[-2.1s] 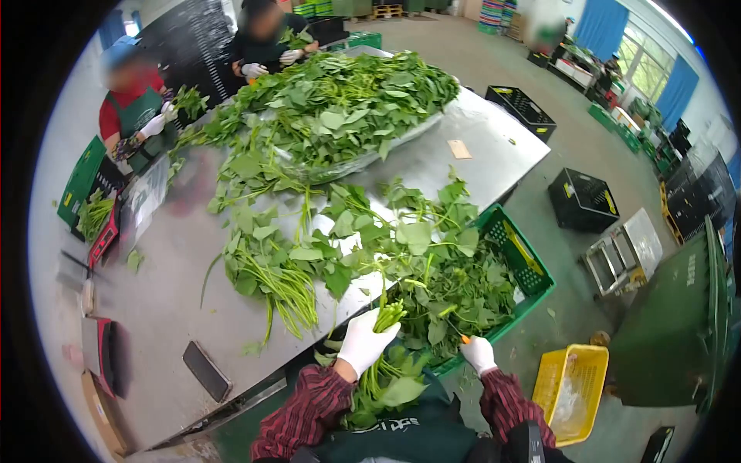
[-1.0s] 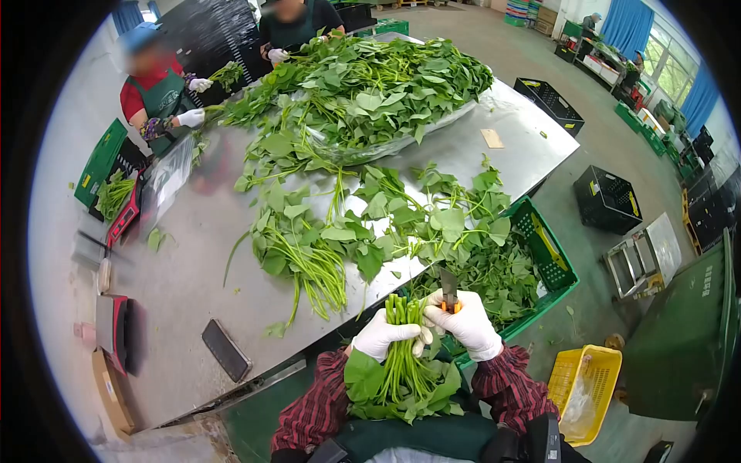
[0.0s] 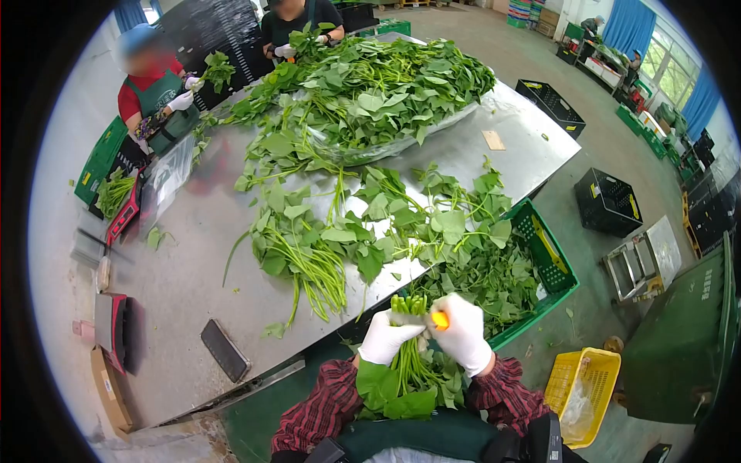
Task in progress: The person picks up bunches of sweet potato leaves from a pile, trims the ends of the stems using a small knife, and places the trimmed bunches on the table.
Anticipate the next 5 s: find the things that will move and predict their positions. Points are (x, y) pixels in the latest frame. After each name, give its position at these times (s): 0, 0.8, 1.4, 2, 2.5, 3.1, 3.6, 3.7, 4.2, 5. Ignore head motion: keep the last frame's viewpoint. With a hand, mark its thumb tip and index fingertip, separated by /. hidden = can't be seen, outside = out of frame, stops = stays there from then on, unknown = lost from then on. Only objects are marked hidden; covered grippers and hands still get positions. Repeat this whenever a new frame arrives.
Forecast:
large bunch of sweet potato leaves: (408, 368) (390, 354) (391, 344) (251, 306) (215, 295) (247, 304) (242, 306) (238, 308) (183, 283) (212, 266)
orange utility knife: (433, 319) (480, 291) (491, 288) (482, 278) (441, 278) (269, 252) (361, 220) (425, 185) (449, 215) (238, 273)
left hand: (423, 323)/(427, 319) (403, 306)/(403, 299) (363, 294)/(374, 289) (219, 292)/(222, 273) (190, 301)/(190, 285) (211, 292)/(217, 269) (216, 289)/(228, 284) (211, 291)/(222, 285) (143, 279)/(149, 279) (175, 251)/(182, 257)
right hand: (431, 310)/(440, 305) (453, 299)/(450, 301) (461, 288)/(461, 293) (463, 280)/(467, 287) (421, 281)/(426, 285) (258, 262)/(276, 255) (336, 221)/(344, 225) (404, 188)/(408, 195) (429, 215)/(433, 225) (232, 288)/(228, 268)

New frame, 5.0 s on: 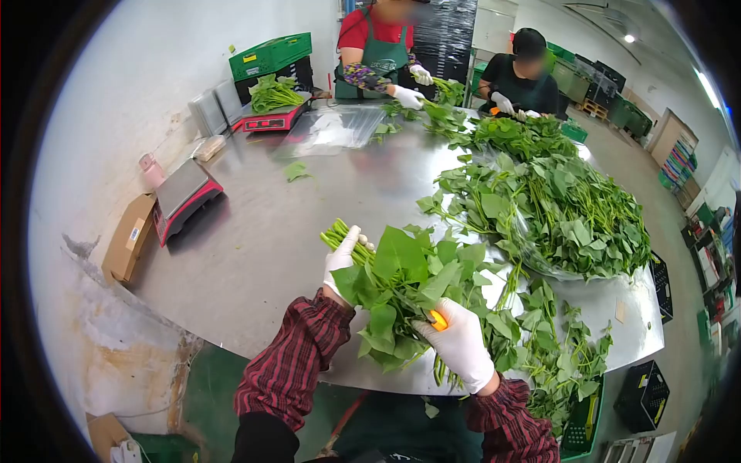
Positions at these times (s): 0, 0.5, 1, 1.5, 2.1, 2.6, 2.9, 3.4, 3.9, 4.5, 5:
large bunch of sweet potato leaves: (399, 284) (427, 307) (450, 316) (454, 319) (458, 314) (439, 314) (421, 318) (397, 308) (202, 195) (258, 200) (260, 211)
orange utility knife: (434, 317) (480, 324) (470, 348) (462, 361) (479, 362) (623, 364) (606, 364) (572, 365) (554, 365) (543, 345) (453, 366)
left hand: (355, 229)/(358, 240) (384, 250)/(389, 262) (399, 259)/(403, 275) (405, 264)/(411, 278) (406, 268)/(412, 280) (401, 266)/(431, 269) (386, 270)/(415, 271) (349, 248)/(377, 243) (252, 187)/(257, 181) (297, 220)/(306, 188) (333, 339)/(313, 310)
right hand: (417, 325)/(424, 304) (461, 328)/(471, 329) (461, 349)/(474, 340) (466, 361)/(473, 350) (487, 360)/(498, 357) (622, 358)/(620, 364) (600, 357)/(596, 369) (564, 354)/(561, 360) (546, 353)/(546, 359) (534, 334)/(537, 335) (437, 348)/(439, 345)

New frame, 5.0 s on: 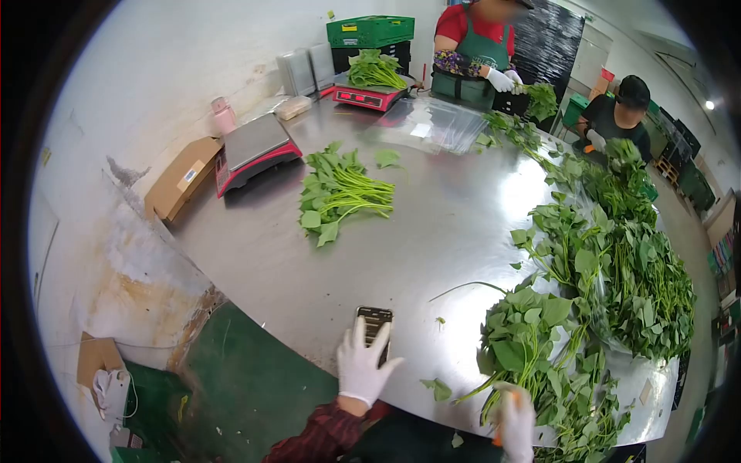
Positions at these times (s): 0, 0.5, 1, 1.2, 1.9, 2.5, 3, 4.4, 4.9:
orange utility knife: (507, 414) (418, 330) stops
black smartphone: (373, 332) (338, 322) (334, 316) (355, 348) stops
loose bunch of sweet potato leaves: hidden hidden hidden hidden (533, 372) (518, 358) (517, 361) (516, 355) (521, 349)
left hand: (399, 360)/(389, 326) (355, 330)/(359, 295) (343, 313)/(350, 278) (407, 362)/(422, 342) (532, 408)/(523, 410) (515, 397)/(511, 394) (500, 402)/(500, 398) (506, 408)/(513, 395) (506, 406)/(516, 395)
right hand: (504, 397)/(503, 392) (422, 346)/(439, 342) (517, 420)/(518, 426) (507, 399)/(512, 406) (546, 423)/(544, 428) (602, 449)/(592, 454) (506, 412)/(510, 416) (510, 430)/(515, 436) (589, 438)/(582, 435)

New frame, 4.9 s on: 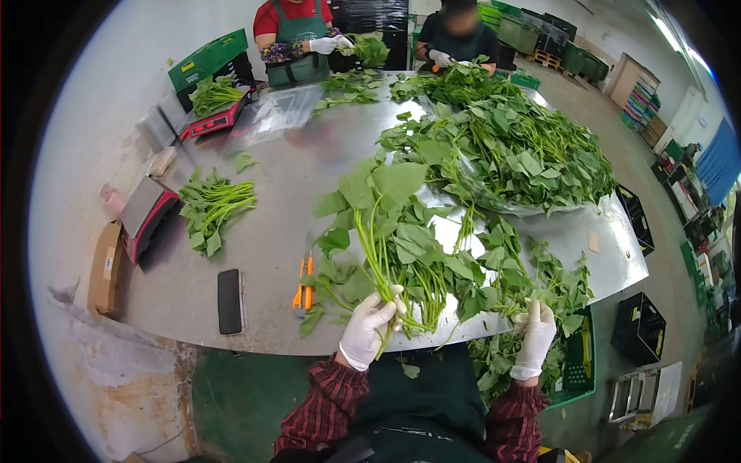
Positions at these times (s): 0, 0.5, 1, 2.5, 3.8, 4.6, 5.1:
loose bunch of sweet potato leaves: (373, 245) (392, 257) (402, 266) (371, 265) (241, 274) (361, 269) (301, 269)
left hand: (391, 304)/(400, 290) (410, 313)/(422, 307) (424, 325)/(429, 318) (395, 307)/(408, 312) (294, 307)/(310, 307) (407, 316)/(414, 316) (344, 299)/(347, 296)
right hand: (528, 303)/(521, 304) (481, 316)/(481, 325) (428, 345)/(433, 346) (471, 325)/(458, 340) (403, 322)/(414, 323) (463, 333)/(458, 339) (443, 312)/(455, 321)

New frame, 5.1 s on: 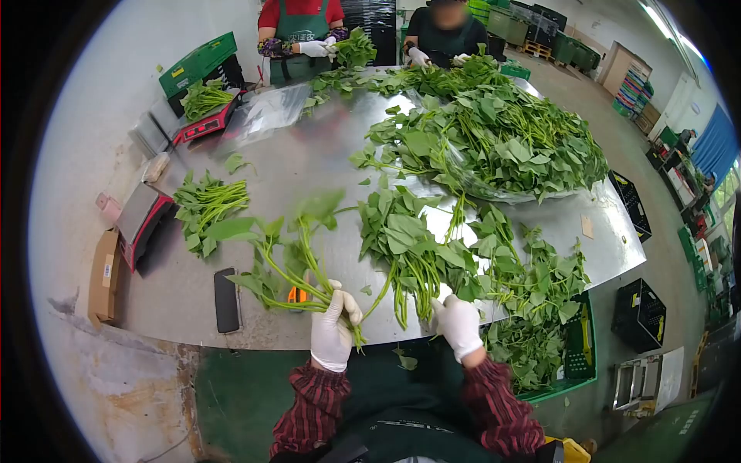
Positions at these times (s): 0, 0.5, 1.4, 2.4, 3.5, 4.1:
loose bunch of sweet potato leaves: (292, 262) (301, 251) (357, 246) (346, 243) (313, 250) (307, 256)
left hand: (335, 290)/(338, 286) (344, 299)/(348, 293) (392, 296)/(394, 292) (380, 287)/(382, 284) (350, 297)/(357, 289) (366, 295)/(371, 290)
right hand: (436, 301)/(450, 310) (436, 260)/(427, 275) (421, 312)/(424, 310) (545, 331)/(553, 334) (422, 281)/(434, 285) (435, 267)/(444, 267)

